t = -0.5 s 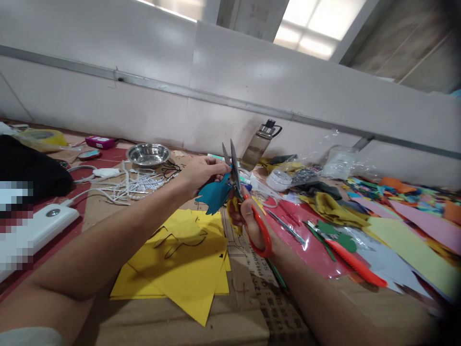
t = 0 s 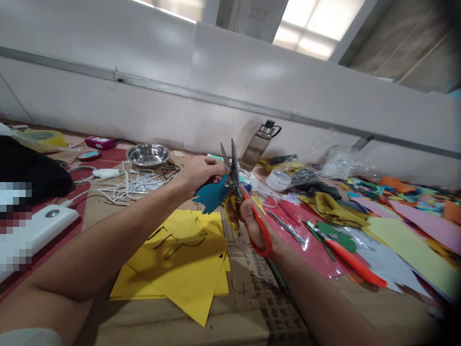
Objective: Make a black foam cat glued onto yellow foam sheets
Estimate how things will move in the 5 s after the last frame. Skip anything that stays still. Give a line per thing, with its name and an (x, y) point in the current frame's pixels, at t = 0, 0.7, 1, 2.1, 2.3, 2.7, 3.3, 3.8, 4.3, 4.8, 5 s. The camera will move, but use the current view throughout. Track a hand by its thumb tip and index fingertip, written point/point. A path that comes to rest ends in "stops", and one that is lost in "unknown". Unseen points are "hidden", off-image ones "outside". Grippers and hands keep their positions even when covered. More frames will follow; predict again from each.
black and blue foam cat cutout: (212, 195) (213, 192) (203, 172) (218, 192) (217, 202) (215, 204) (228, 186) (226, 188) (222, 186) (226, 185) (220, 179)
scissors with red and yellow handles: (241, 196) (243, 194) (258, 193) (218, 228) stops
left hand: (229, 171)/(225, 175) (230, 168)/(222, 171) (209, 147)/(203, 149) (220, 160)/(217, 167) (221, 183)/(217, 184) (223, 181)/(214, 186) (214, 174)/(218, 179) (218, 180)/(217, 184) (214, 181)/(212, 181) unknown

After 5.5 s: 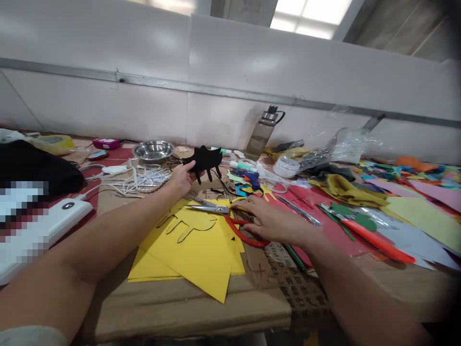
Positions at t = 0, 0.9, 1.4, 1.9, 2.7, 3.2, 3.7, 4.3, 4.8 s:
black and blue foam cat cutout: (206, 159) (206, 162) (204, 160) (205, 162) (205, 161) (203, 161) (203, 158) (184, 133) (192, 140)
scissors with red and yellow handles: (228, 211) (240, 226) (240, 226) (240, 226) (240, 226) (240, 226) (239, 225) (299, 224) (292, 227)
left hand: (196, 161)/(194, 158) (197, 163)/(194, 163) (195, 162)/(193, 161) (196, 163)/(192, 162) (197, 163)/(193, 163) (195, 162)/(193, 162) (192, 161)/(191, 159) (176, 142)/(175, 140) (182, 145)/(181, 144)
right hand: (245, 228)/(230, 207) (219, 195)/(213, 191) (279, 226)/(274, 229) (231, 189)/(228, 190) (248, 189)/(247, 192) (260, 240)/(260, 244) (253, 235)/(239, 216) (296, 224)/(291, 215) (191, 236)/(190, 217)

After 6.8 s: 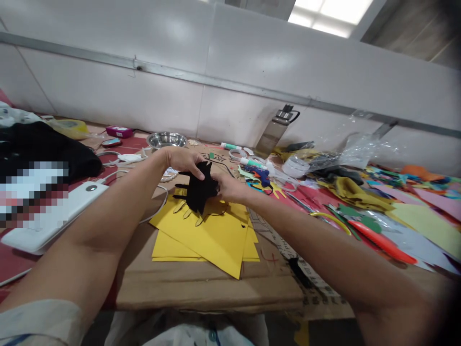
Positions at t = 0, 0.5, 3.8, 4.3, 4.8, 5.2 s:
black and blue foam cat cutout: (200, 189) (204, 179) (182, 89) (182, 81) (191, 91) (195, 95)
stack of yellow foam sheets: (206, 233) (206, 233) hidden (309, 176) (214, 226) (212, 236)
yellow cat cutout: (209, 205) (208, 201) (189, 84) (189, 76) (199, 84) (202, 88)
left hand: (203, 166)/(210, 157) (201, 166)/(210, 153) (175, 90)/(174, 89) (171, 83)/(174, 85) (181, 90)/(183, 91) (185, 94)/(185, 96)
right hand: (207, 201)/(203, 187) (212, 197)/(213, 191) unknown

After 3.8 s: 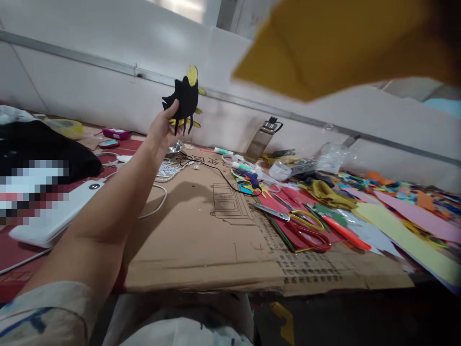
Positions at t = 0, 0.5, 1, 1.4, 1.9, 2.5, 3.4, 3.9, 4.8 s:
black and blue foam cat cutout: (184, 100) (184, 93) (192, 102) (195, 105) (196, 109) (199, 114) (201, 120) (209, 137) (223, 168)
stack of yellow foam sheets: hidden (288, 175) (211, 222) (210, 229) (211, 225) (210, 226) (203, 219) (203, 229) (201, 229)
yellow cat cutout: (190, 96) (192, 90) (199, 98) (202, 101) (203, 106) (207, 111) (208, 118) (218, 132) (242, 164)
left hand: (177, 100)/(177, 99) (175, 94)/(177, 96) (183, 101)/(184, 101) (186, 104)/(185, 106) (189, 109)/(189, 111) (192, 113)/(191, 115) (195, 120)/(194, 123) (203, 135)/(200, 135) (220, 162)/(219, 158)

